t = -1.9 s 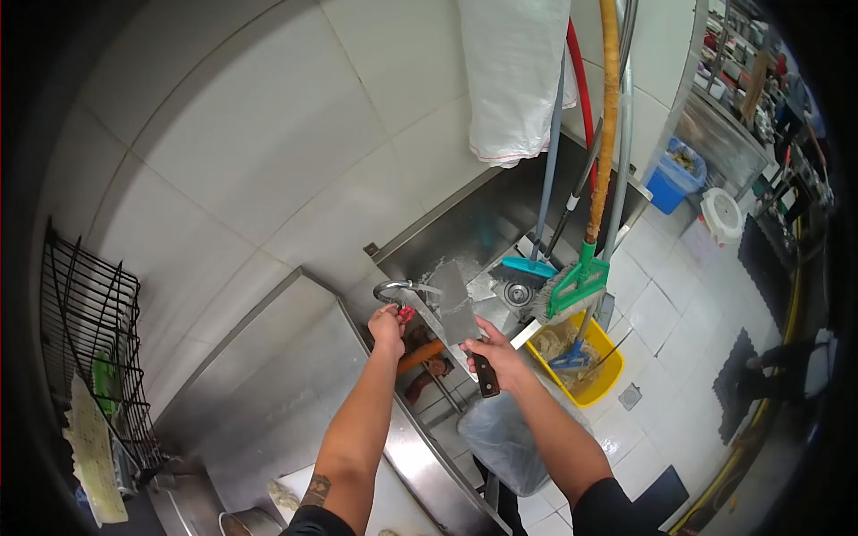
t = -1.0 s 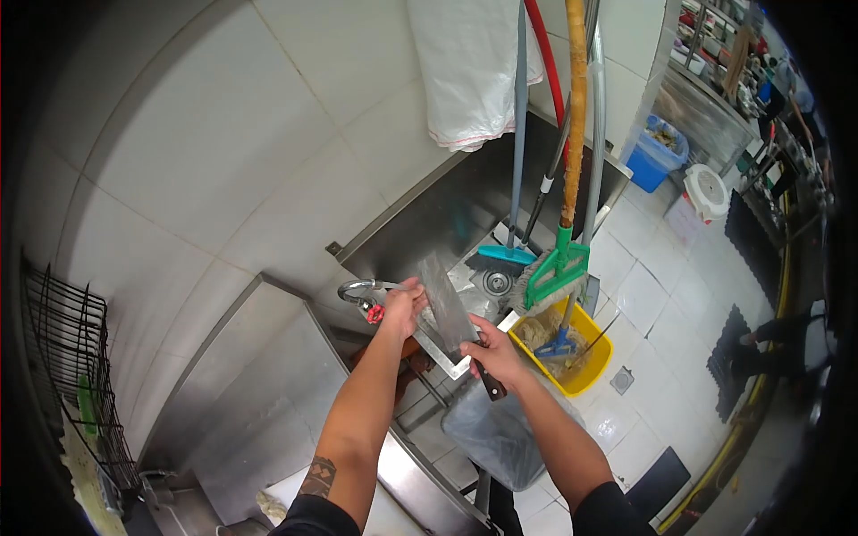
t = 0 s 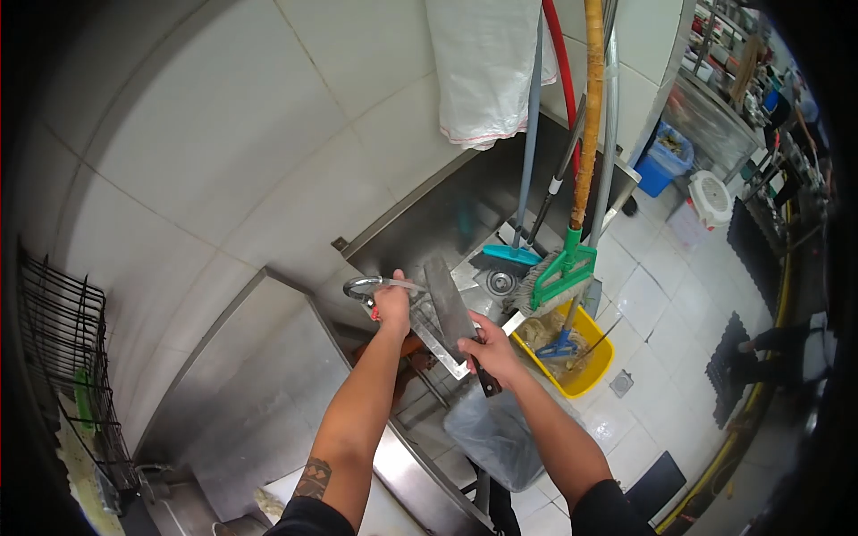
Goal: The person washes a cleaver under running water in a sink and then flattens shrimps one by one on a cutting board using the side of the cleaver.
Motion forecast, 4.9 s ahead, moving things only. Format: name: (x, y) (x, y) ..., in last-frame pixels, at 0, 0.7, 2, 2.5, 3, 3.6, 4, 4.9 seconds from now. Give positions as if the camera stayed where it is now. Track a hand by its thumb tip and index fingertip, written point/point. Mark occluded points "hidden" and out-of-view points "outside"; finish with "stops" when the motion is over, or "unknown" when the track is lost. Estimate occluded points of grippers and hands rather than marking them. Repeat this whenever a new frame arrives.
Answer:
steel cleaver with dark handle: (454, 322) (424, 286) (472, 386) (422, 450) (381, 522) outside outside outside
left hand: (404, 276)/(405, 278) (427, 288)/(428, 297) (408, 303)/(390, 302) (238, 498)/(237, 495) (304, 535)/(300, 529) outside/(306, 535) outside outside
right hand: (457, 346)/(462, 313) (436, 332)/(431, 298) (487, 435)/(490, 404) (450, 489)/(443, 471) outside outside outside outside

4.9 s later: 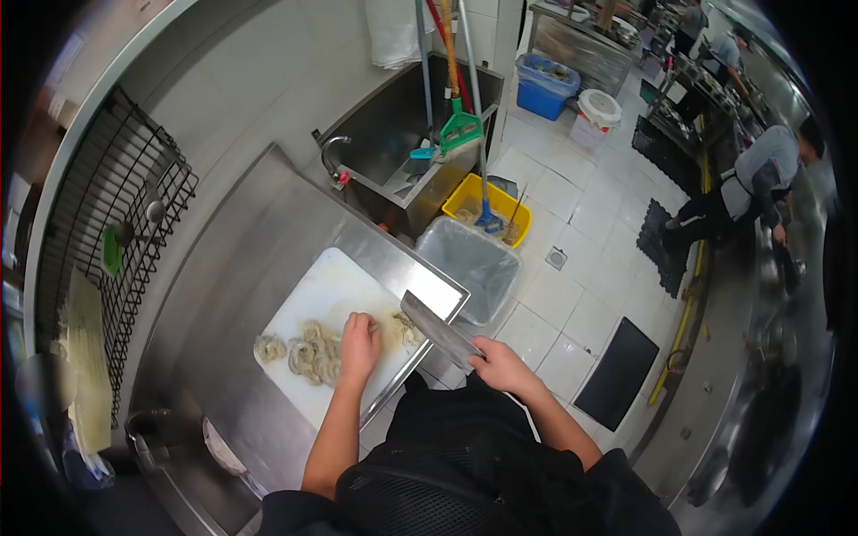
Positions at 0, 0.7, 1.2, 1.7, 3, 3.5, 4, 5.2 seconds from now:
steel cleaver with dark handle: (448, 336) (421, 336) (434, 319) (429, 324) (419, 344) (439, 380) (461, 351) (425, 364)
raw peeled shrimp: (373, 326) (386, 335) (387, 329) (388, 332) (389, 334) (390, 335) (390, 336) (341, 344)
left hand: (376, 331)/(373, 325) (384, 336)/(382, 331) (380, 328)/(378, 324) (381, 331)/(378, 333) (379, 338)/(384, 332) (379, 339)/(381, 331) (381, 342)/(385, 334) (354, 351)/(348, 334)
right hand: (472, 361)/(469, 348) (446, 363)/(438, 331) (449, 350)/(450, 321) (453, 351)/(444, 324) (443, 370)/(434, 335) (467, 397)/(453, 365) (486, 377)/(476, 341) (461, 387)/(440, 356)

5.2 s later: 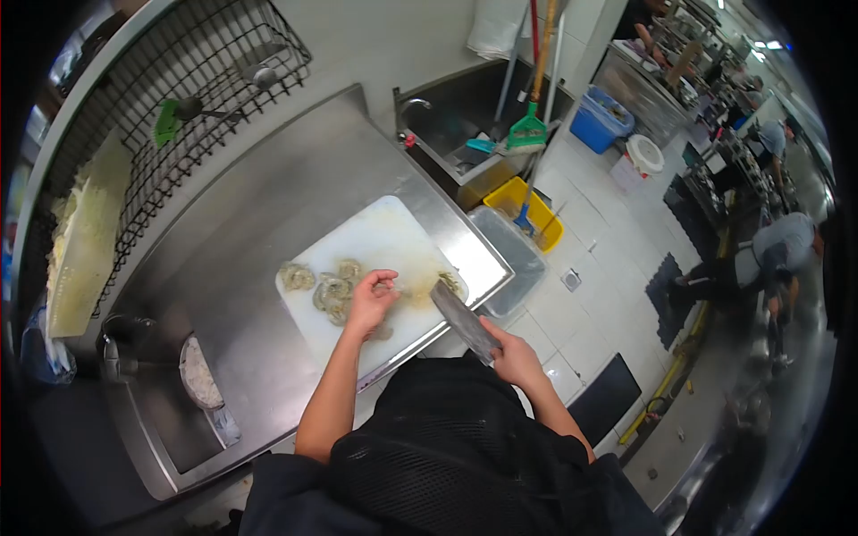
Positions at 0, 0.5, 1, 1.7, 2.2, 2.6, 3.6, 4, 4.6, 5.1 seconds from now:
steel cleaver with dark handle: (466, 324) (469, 323) (482, 312) (462, 300) (452, 294) (448, 297) (488, 311) (477, 305) (466, 306) (467, 308)
raw peeled shrimp: hidden hidden (393, 277) (415, 278) (417, 277) (417, 279) (425, 281) (429, 288) stops
left hand: (399, 295)/(397, 277) (303, 272)/(302, 261) (392, 287)/(390, 277) (412, 277)/(413, 271) (411, 277)/(414, 271) (408, 283)/(413, 273) (415, 280)/(425, 272) (420, 283)/(426, 279) (424, 282)/(427, 277) (431, 290)/(430, 276)
right hand: (495, 354)/(483, 319) (494, 355)/(487, 320) (494, 349)/(499, 315) (481, 331)/(477, 295) (470, 324)/(464, 289) (466, 331)/(460, 295) (504, 348)/(502, 310) (492, 341)/(491, 301) (489, 344)/(478, 304) (487, 348)/(479, 306)

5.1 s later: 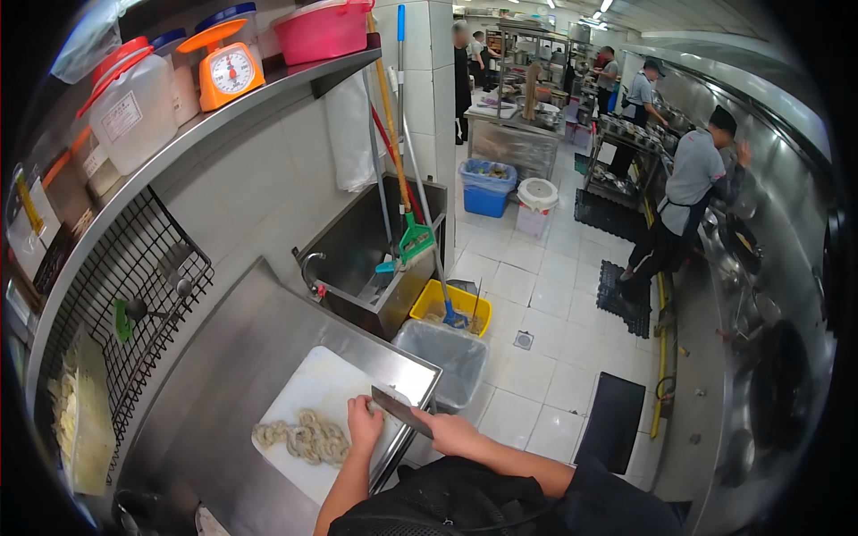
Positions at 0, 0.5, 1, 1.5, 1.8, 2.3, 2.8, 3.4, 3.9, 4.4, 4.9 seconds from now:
raw peeled shrimp: (374, 407) (368, 411) (355, 406) (362, 408) (364, 415) (267, 424) hidden hidden hidden hidden hidden
raw peeled shrimp: hidden hidden hidden hidden hidden hidden (311, 412) (368, 409) (368, 413) stops
left hand: (376, 411)/(370, 400) (368, 418)/(360, 404) (359, 414)/(351, 394) (356, 409)/(357, 400) (361, 420)/(361, 413) (269, 426)/(264, 427) (312, 417)/(309, 408) (361, 413)/(368, 404) (363, 413)/(362, 410) stops
right hand: (436, 438)/(414, 408) (439, 438)/(414, 407) (439, 432)/(419, 404) (438, 433)/(422, 405) (443, 431)/(428, 403) (441, 431)/(434, 402) (432, 435)/(428, 407) (437, 437)/(434, 407) (429, 436)/(414, 409) (426, 437)/(409, 412) (421, 432)/(402, 406)

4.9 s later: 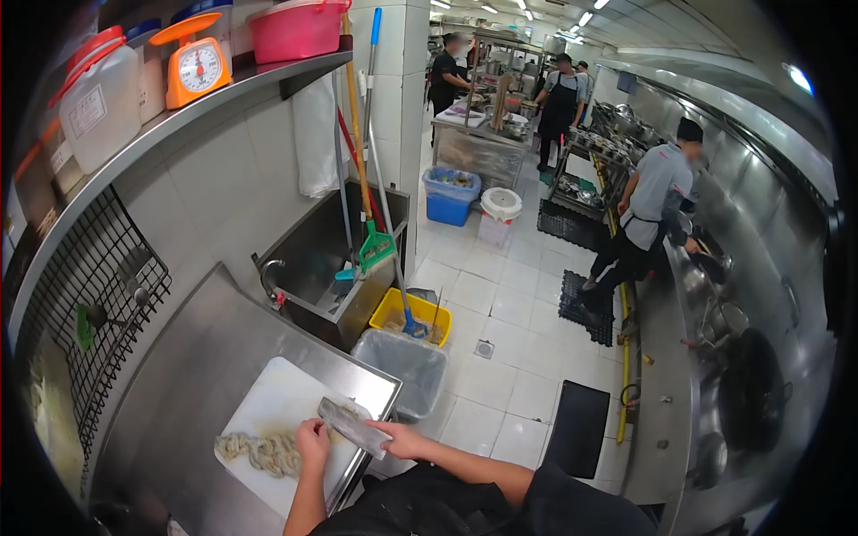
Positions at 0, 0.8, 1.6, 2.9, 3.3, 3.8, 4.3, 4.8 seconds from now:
steel cleaver with dark handle: (357, 430) (375, 447) (381, 435) stops
raw peeled shrimp: (326, 429) (331, 428) (334, 426) (334, 428) (334, 429) (332, 429) (333, 428) (306, 404)
left hand: (322, 429)/(321, 425) (323, 433)/(322, 424) (327, 431)/(331, 428) (330, 433)/(332, 429) (328, 435)/(330, 430) (329, 434)/(330, 428) (327, 433)/(328, 428) (305, 407)/(301, 405)
right hand: (383, 445)/(363, 419) (407, 461)/(383, 434) (406, 453)/(390, 423) stops

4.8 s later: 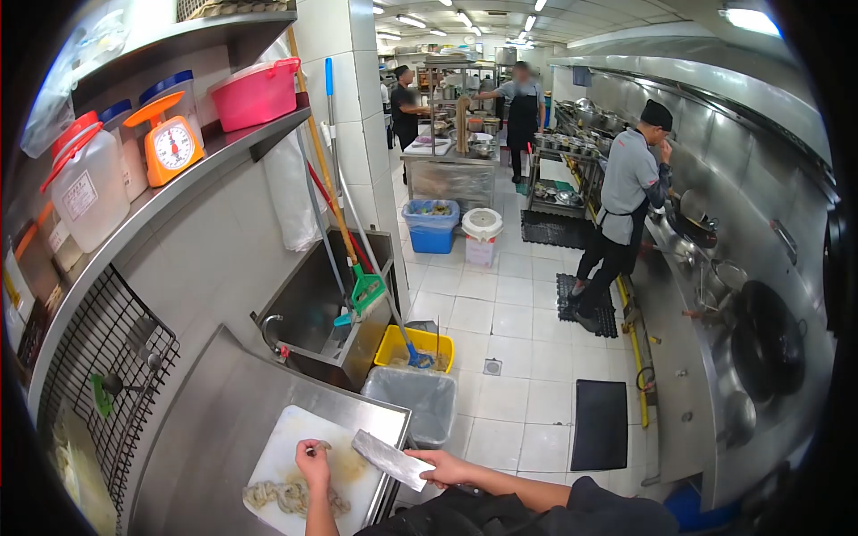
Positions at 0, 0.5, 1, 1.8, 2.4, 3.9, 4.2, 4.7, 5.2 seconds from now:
raw peeled shrimp: (323, 445) (312, 437) (346, 459) (348, 460) (338, 459) hidden hidden hidden hidden
left hand: (322, 448)/(319, 446) (312, 441)/(308, 437) (342, 457)/(341, 452) stops

